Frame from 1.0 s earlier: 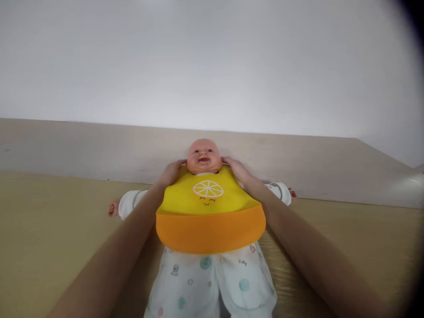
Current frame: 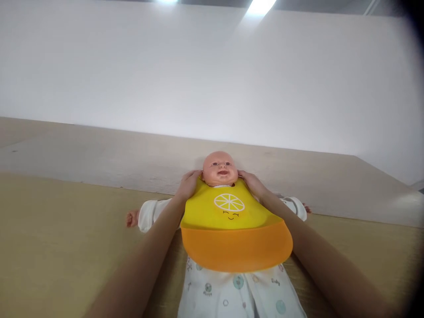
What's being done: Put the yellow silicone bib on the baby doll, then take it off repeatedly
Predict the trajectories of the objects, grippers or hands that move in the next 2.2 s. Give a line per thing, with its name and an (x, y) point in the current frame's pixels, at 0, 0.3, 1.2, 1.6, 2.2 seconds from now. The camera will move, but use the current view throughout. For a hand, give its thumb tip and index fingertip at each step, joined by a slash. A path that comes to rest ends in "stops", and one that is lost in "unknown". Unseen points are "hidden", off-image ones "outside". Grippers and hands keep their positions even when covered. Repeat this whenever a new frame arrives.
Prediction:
yellow silicone bib with orange pocket: (233, 222) (232, 222) (231, 219) (239, 249) hidden
baby doll in white pajamas: (233, 274) (232, 273) (234, 271) outside outside
left hand: (201, 172)/(206, 176) (201, 172)/(206, 176) (202, 173)/(206, 172) (204, 171)/(208, 169) (198, 286)/(204, 240)
right hand: (237, 171)/(229, 175) (238, 171)/(231, 176) (236, 171)/(227, 173) (244, 174)/(234, 173) (294, 288)/(269, 260)

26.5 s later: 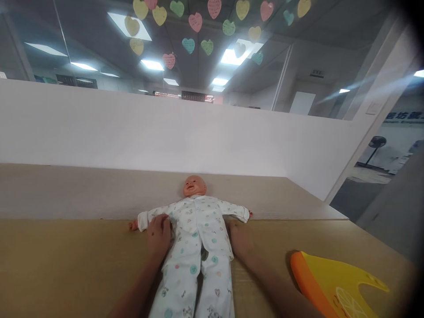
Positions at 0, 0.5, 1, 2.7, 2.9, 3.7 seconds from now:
baby doll in white pajamas: (198, 237) (198, 243) (203, 244) (199, 243) (199, 241) (201, 245)
right hand: (233, 232)/(230, 230) (235, 249)/(229, 245) (223, 257)/(227, 232) outside/(208, 300) outside outside

